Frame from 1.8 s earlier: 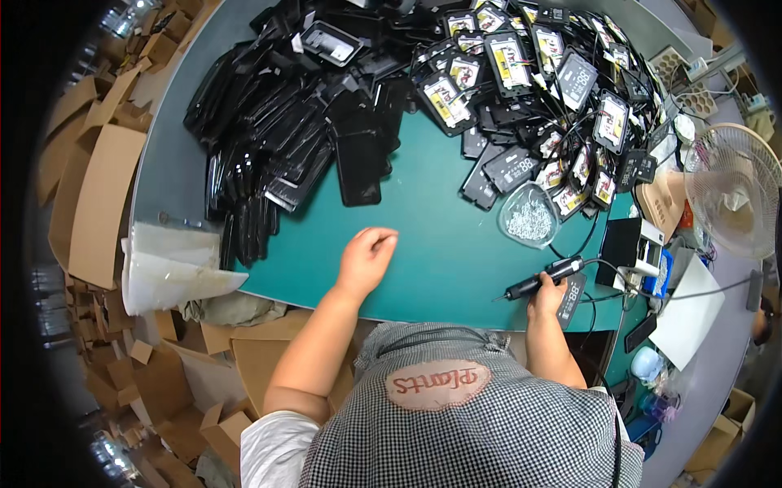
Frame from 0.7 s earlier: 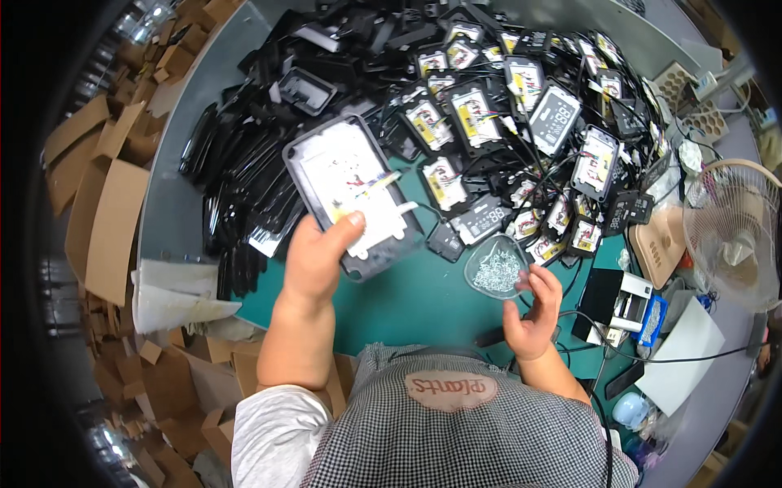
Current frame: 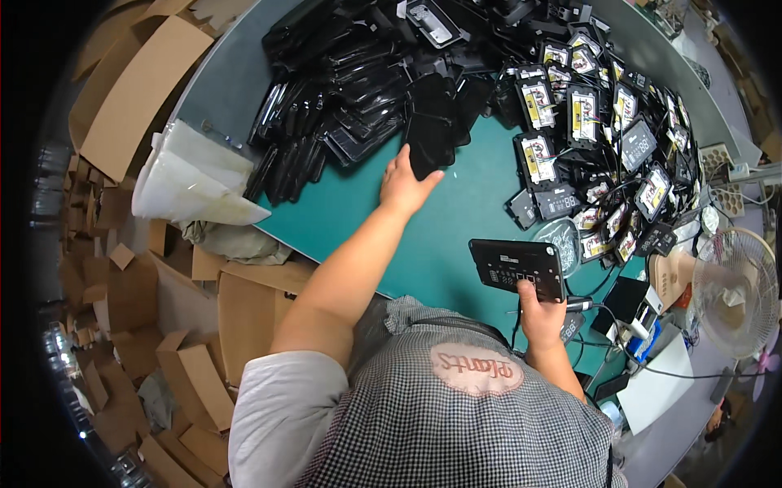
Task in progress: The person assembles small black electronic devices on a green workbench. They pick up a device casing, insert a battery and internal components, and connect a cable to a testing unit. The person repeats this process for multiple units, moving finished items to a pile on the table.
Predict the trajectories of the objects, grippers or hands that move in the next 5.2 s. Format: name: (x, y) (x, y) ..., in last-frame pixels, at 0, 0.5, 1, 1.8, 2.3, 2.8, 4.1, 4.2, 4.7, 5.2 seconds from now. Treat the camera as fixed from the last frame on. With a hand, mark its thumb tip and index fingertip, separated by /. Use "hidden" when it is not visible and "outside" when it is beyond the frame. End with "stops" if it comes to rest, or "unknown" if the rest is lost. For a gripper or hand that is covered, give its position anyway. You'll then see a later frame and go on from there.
display module with cable: (517, 268) (495, 273) (505, 255) (503, 273) (505, 275) (479, 252) hidden hidden hidden (463, 226)
glossy dark front cover: (429, 143) (432, 150) (458, 234) (481, 261) (481, 265) (467, 232) (432, 224) (433, 228) (435, 210) (437, 245)
black back casing with white sticker: hidden hidden hidden hidden hidden hidden (461, 65) (459, 63) (526, 106) (481, 239)
left hand: (437, 175)/(405, 146) (414, 159)/(415, 160) (442, 252)/(439, 266) (460, 301)/(492, 226) (461, 310)/(491, 235) (424, 258)/(438, 244) (421, 255)/(423, 201) (421, 256)/(426, 203) (423, 243)/(424, 181) (426, 285)/(457, 227)
right hand: (519, 281)/(524, 265) (523, 279)/(514, 271) (490, 267)/(485, 254) (471, 287)/(469, 267) (498, 276)/(481, 269) (516, 260)/(523, 241) (448, 62)/(461, 62) (446, 61)/(457, 67) (519, 116)/(524, 112) (485, 275)/(486, 260)

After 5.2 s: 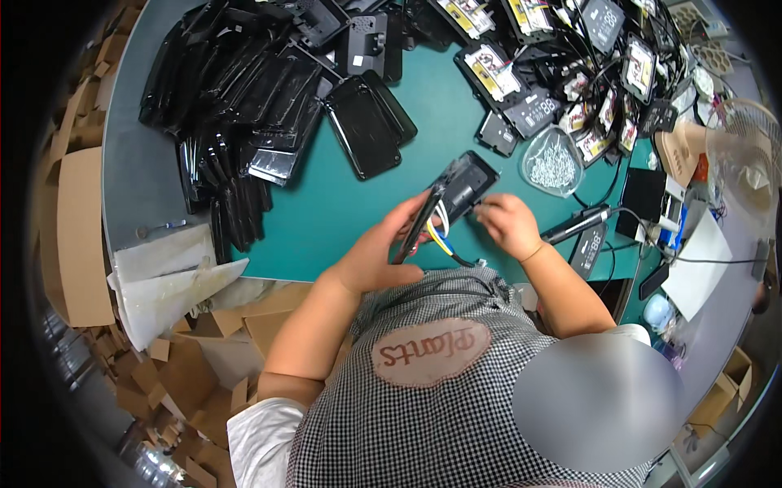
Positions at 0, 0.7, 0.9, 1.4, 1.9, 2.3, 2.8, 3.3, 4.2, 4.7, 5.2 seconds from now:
glossy dark front cover: (415, 224) (463, 178) (463, 178) (461, 178) (483, 208) (497, 211) (463, 209) (479, 215) hidden hidden hidden
black back casing with white sticker: (463, 187) (480, 190) (477, 191) (475, 192) (506, 216) (513, 228) (501, 214) (489, 247) (304, 232) stops
left hand: (419, 280)/(427, 197) (458, 218)/(436, 160) (460, 214)/(434, 159) (457, 214)/(435, 159) (476, 257)/(466, 184) (484, 266)/(475, 185) (472, 259)/(469, 213) (482, 252)/(471, 211) (281, 232)/(271, 238) (327, 242)/(304, 223) (323, 245)/(301, 224)
right hand: (483, 225)/(478, 208) (475, 212)/(480, 208) (471, 208)/(478, 206) (470, 202)/(476, 211) (507, 227)/(502, 153) (512, 193)/(504, 158) (530, 207)/(509, 170) (500, 238)/(485, 217) (360, 265)/(335, 228) (368, 227)/(354, 208) (517, 76)/(509, 59)

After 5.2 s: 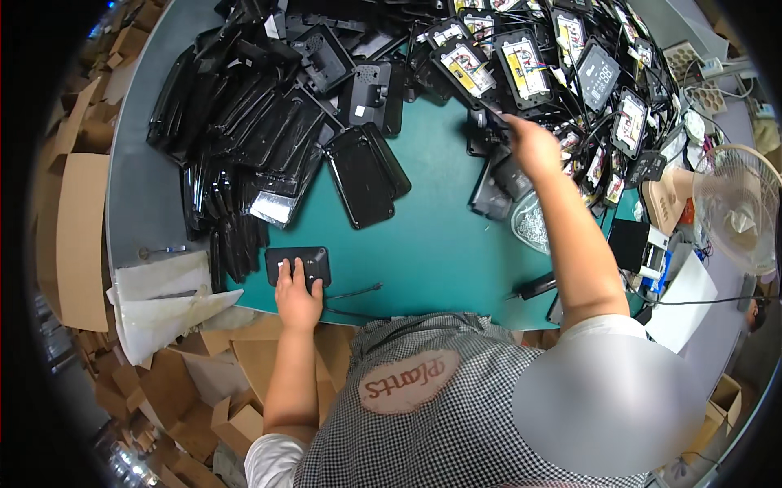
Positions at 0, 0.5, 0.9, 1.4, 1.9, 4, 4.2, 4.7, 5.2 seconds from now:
display module with cable: (495, 120) (478, 275) (461, 245) (491, 239) (488, 250) (457, 270) hidden hidden hidden
glossy dark front cover: (359, 178) (359, 178) (359, 178) (361, 172) (434, 264) (451, 264) (418, 218) (425, 240) (457, 190)
black back casing with white sticker: (370, 96) (370, 96) (370, 96) (370, 96) (370, 96) (370, 96) (370, 96) (368, 95) (397, 137)
left hand: (317, 282)/(296, 260) (457, 324)/(448, 279) (416, 228)/(406, 213) (378, 204)/(361, 191) (394, 260)/(402, 231) (451, 311)/(436, 239) (423, 254)/(388, 203) (422, 262)/(409, 223) (466, 249)/(418, 176)
right hand: (514, 135)/(508, 117) (527, 291)/(512, 271) (468, 267)/(464, 238) (500, 252)/(492, 240) (469, 257)/(459, 253) (476, 277)/(447, 247) (463, 258)/(459, 253) (392, 104)/(383, 100) (467, 197)/(459, 182)

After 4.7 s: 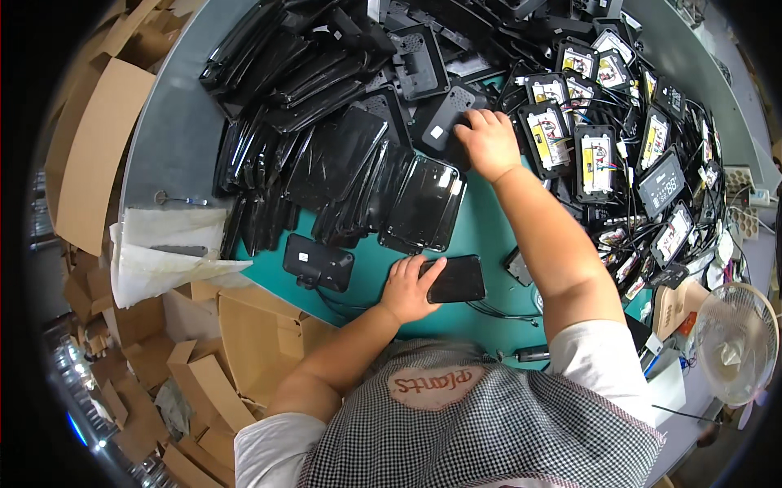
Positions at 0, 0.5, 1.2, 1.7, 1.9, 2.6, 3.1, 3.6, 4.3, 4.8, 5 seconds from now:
glossy dark front cover: (452, 279) (519, 279) (472, 313) (465, 324) (467, 319) (471, 342) (476, 348) (493, 382) (498, 379) (493, 352) hidden
black back casing with white sticker: (448, 118) (468, 182) (498, 310) (483, 325) (484, 325) (487, 340) (499, 345) (516, 376) (509, 384) (492, 362) (471, 350)
left hand: (440, 297)/(444, 260) (496, 313)/(488, 244) (466, 339)/(443, 270) (463, 351)/(439, 291) (463, 346)/(438, 287) (458, 369)/(438, 306) (458, 374)/(451, 307) (463, 399)/(471, 323) (468, 395)/(483, 346) (477, 362)/(459, 335) (458, 360)/(446, 338)
right hand: (469, 138)/(460, 129) (514, 266)/(512, 249) (487, 342)/(493, 330) (486, 342)/(487, 332) (486, 349)/(486, 344) (480, 352)/(482, 349) (480, 359)/(491, 354) (494, 414)/(521, 302) (550, 333)/(523, 314) (555, 310)/(529, 316) (479, 305)/(497, 310)

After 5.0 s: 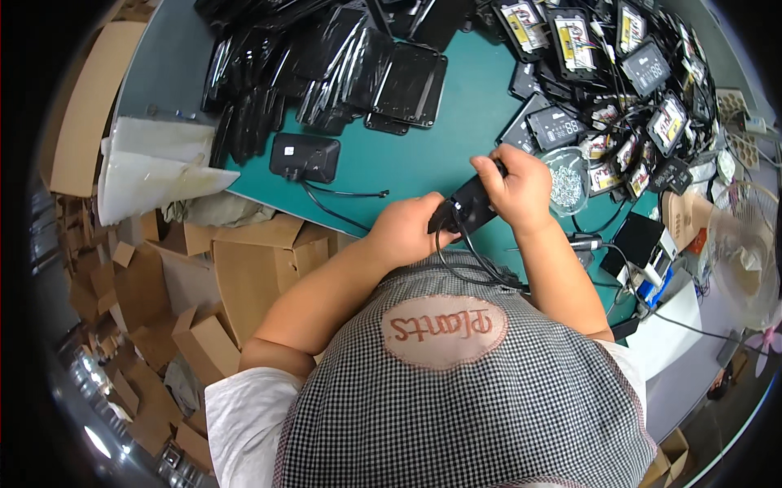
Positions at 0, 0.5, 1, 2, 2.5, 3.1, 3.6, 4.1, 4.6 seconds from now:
black back casing with white sticker: (468, 203) (403, 167) (356, 174) (376, 174) (380, 164) stops
display module with cable: (573, 43) (573, 43) (573, 43) (666, 59) (495, 161) (501, 143) (519, 158) (506, 156) (506, 170)
glossy dark front cover: hidden hidden hidden hidden hidden (377, 72) (404, 78) (413, 110) (479, 152)
glossy dark front cover: hidden hidden hidden hidden hidden hidden (411, 113) (406, 105) (398, 93)
left hand: (457, 237)/(441, 214) (372, 209)/(366, 196) (384, 198)/(381, 169) (390, 183)/(387, 151) (460, 161)/(446, 143) (382, 89)/(358, 70) (421, 102)/(380, 69) (401, 66)/(410, 60) (473, 215)/(465, 105)
right hand: (472, 157)/(492, 169) (417, 173)/(409, 140) (386, 176)/(379, 158) (672, 102)/(678, 77) (569, 203)/(549, 124) (509, 150)/(507, 138) (528, 164)/(523, 153) (509, 166)/(503, 154) (490, 194)/(477, 164)

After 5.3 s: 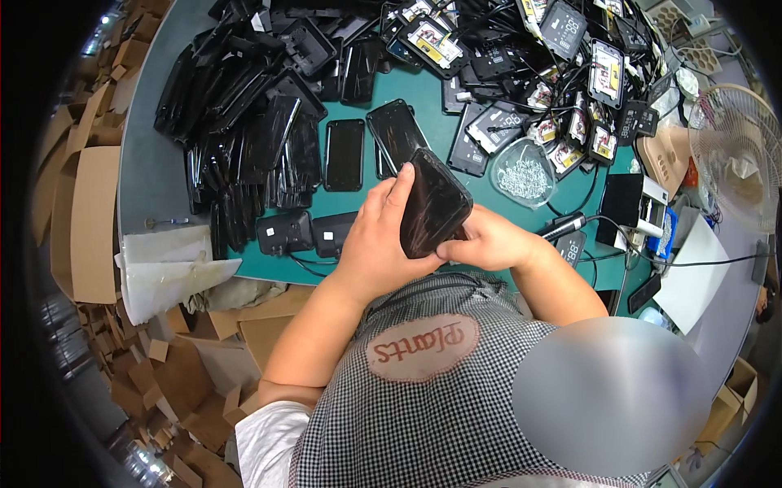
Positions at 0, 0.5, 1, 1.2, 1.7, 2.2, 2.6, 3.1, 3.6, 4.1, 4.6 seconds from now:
display module with cable: (437, 205) (447, 199) (429, 209) (417, 196) (417, 205) (421, 204) (429, 209) (418, 195) (441, 234) hidden hidden
glossy dark front cover: (434, 203) (444, 197) (426, 203) (413, 173) (414, 174) (418, 173) (425, 183) (412, 169) (435, 231) (417, 193) (415, 198)
left hand: (435, 254)/(403, 165) (441, 260)/(428, 180) (383, 223)/(392, 195) (371, 207)/(377, 193) (357, 191)/(370, 168) (366, 197)/(374, 186) (382, 213)/(392, 203) (374, 207)/(378, 194) (410, 285)/(428, 215) (413, 228)/(389, 176) (416, 230)/(392, 179)
right hand: (436, 248)/(419, 226) (460, 186)/(441, 181) (476, 172)/(446, 190) (487, 172)/(488, 156) (485, 172)/(453, 166) (463, 181)/(451, 173) (469, 185)/(463, 191) (465, 188)/(457, 187) (461, 199)/(449, 183) (465, 242)/(463, 231) (391, 84)/(387, 76)

